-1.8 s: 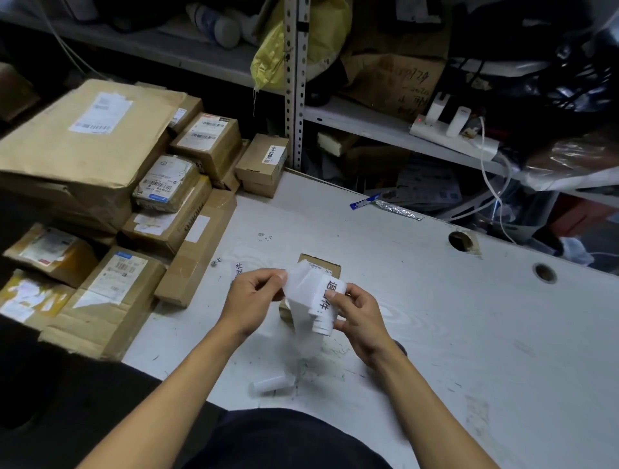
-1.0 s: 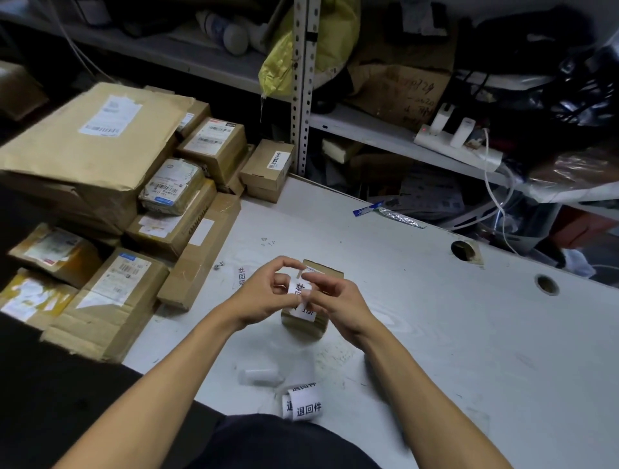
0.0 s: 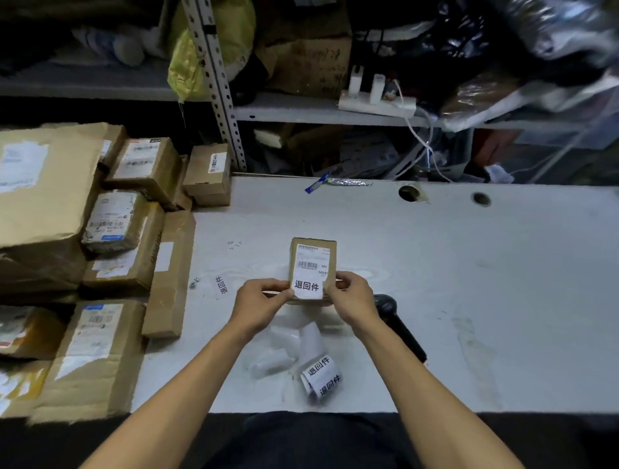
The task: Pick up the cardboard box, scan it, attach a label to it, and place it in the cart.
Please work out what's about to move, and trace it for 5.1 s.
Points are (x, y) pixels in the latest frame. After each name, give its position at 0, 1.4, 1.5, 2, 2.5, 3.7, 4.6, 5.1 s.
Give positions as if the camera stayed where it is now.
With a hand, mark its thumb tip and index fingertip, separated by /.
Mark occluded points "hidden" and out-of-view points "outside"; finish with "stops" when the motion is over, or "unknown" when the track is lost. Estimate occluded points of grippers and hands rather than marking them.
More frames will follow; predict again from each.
left hand: (290, 290)/(290, 284) outside unknown

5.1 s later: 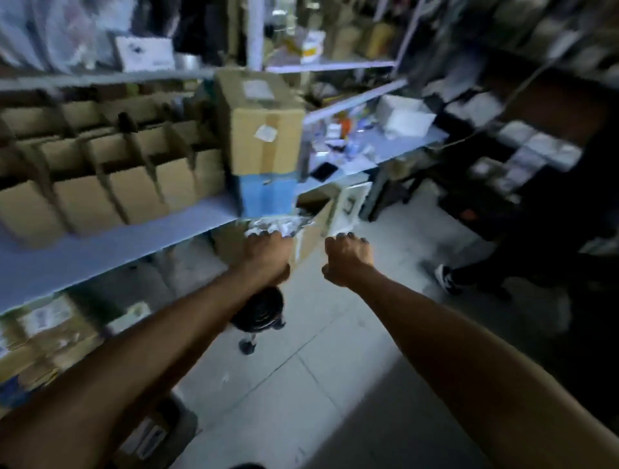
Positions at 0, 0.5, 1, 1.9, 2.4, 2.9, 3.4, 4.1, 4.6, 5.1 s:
left hand: (282, 260)/(283, 252) outside outside outside outside outside outside outside outside outside
right hand: (326, 265)/(329, 249) outside outside outside outside outside outside outside outside outside

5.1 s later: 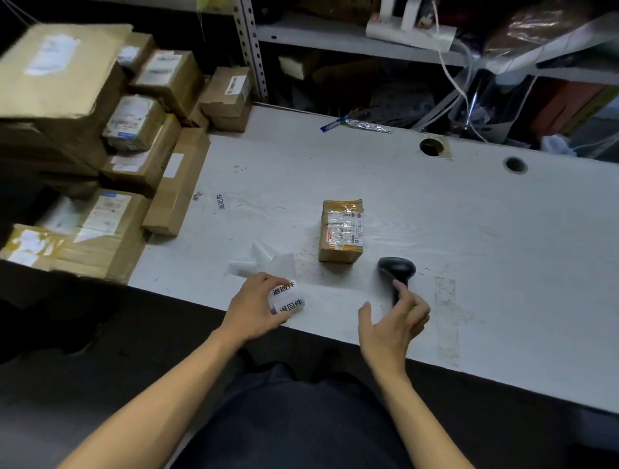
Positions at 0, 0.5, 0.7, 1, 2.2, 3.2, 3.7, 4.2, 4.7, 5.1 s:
cardboard box with orange tape: (341, 231) (341, 231) (341, 231) (341, 231) (341, 231) (338, 230) (365, 243) outside outside outside
roll of white labels: (285, 298) (289, 294) (292, 297) (298, 294) (312, 281) (313, 288) (313, 288) (313, 288) hidden hidden
white printed label: hidden (291, 288) (293, 294) (298, 285) (295, 259) (339, 237) (360, 254) outside outside outside
left hand: (296, 311)/(287, 285) (285, 298)/(282, 286) (280, 292)/(281, 288) (290, 295)/(289, 285) (292, 265)/(289, 251) (334, 237)/(315, 207) (340, 245)/(346, 230) outside outside outside
right hand: (365, 306)/(393, 285) (288, 292)/(294, 290) (294, 293)/(295, 288) (293, 288)/(306, 285) (311, 271)/(321, 262) (343, 233)/(361, 229) (387, 266)/(385, 253) outside outside outside

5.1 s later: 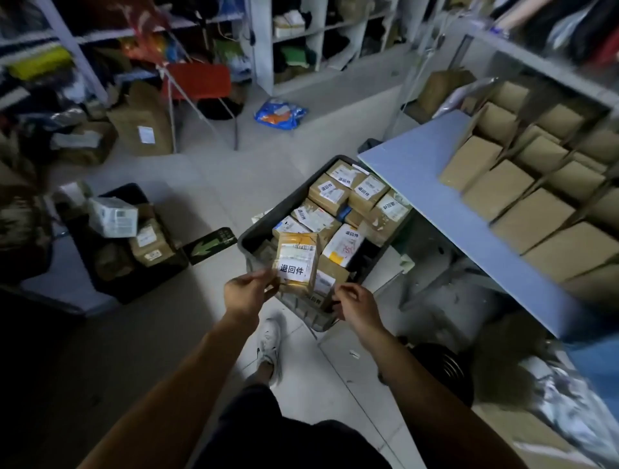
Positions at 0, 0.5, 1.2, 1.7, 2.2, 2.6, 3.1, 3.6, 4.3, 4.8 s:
cardboard box with orange tape: (296, 261) (326, 228) (317, 205) (313, 196) (314, 194) (320, 186) hidden hidden hidden hidden
white printed label: (292, 270) (322, 234) (309, 207) (305, 193) (308, 190) hidden hidden hidden hidden hidden
left hand: (274, 274)/(275, 277) (308, 230)/(307, 229) (307, 193)/(304, 194) (307, 188)/(304, 182) (299, 190)/(302, 186) (319, 197)/(323, 193) (541, 441)/(556, 451) unknown
right hand: (335, 286)/(332, 288) (340, 260)/(338, 260) (326, 223)/(342, 221) (308, 224)/(325, 221) (302, 221)/(322, 218) (337, 233)/(343, 233) outside unknown

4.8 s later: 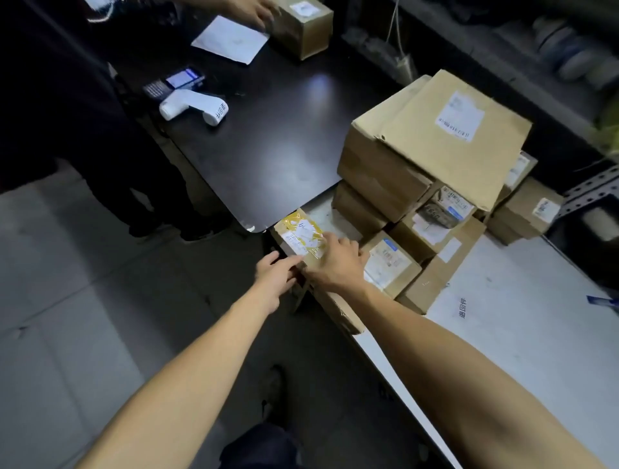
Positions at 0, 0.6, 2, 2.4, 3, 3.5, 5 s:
flat box with yellow tape: (302, 237) (437, 292) (567, 389) (576, 381) stops
roll of white labels: hidden hidden outside outside outside outside (530, 451)
white printed label: hidden hidden hidden hidden hidden outside (615, 413)
left hand: (300, 257)/(278, 253) (409, 289)/(407, 283) (579, 421)/(563, 409) (594, 443)/(577, 416) outside outside (605, 404)/(607, 395)
right hand: (303, 265)/(325, 234) (463, 341)/(486, 284) outside outside outside outside (612, 415)/outside

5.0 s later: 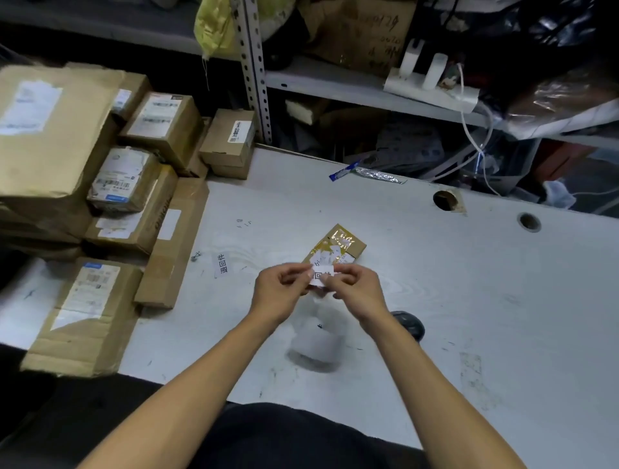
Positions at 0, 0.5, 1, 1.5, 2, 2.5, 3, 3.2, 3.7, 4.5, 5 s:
flat box with yellow tape: (335, 251) (329, 256) (352, 270) (546, 423) outside hidden hidden outside outside hidden hidden
white printed label: (322, 276) (315, 255) (336, 268) (551, 430) outside hidden hidden hidden outside hidden hidden
left hand: (310, 275)/(310, 266) (316, 264)/(293, 260) (322, 258)/(322, 254) (503, 398)/(504, 359) outside outside outside outside outside outside unknown
right hand: (322, 279)/(328, 272) (324, 258)/(328, 248) (374, 270)/(380, 257) outside outside unknown

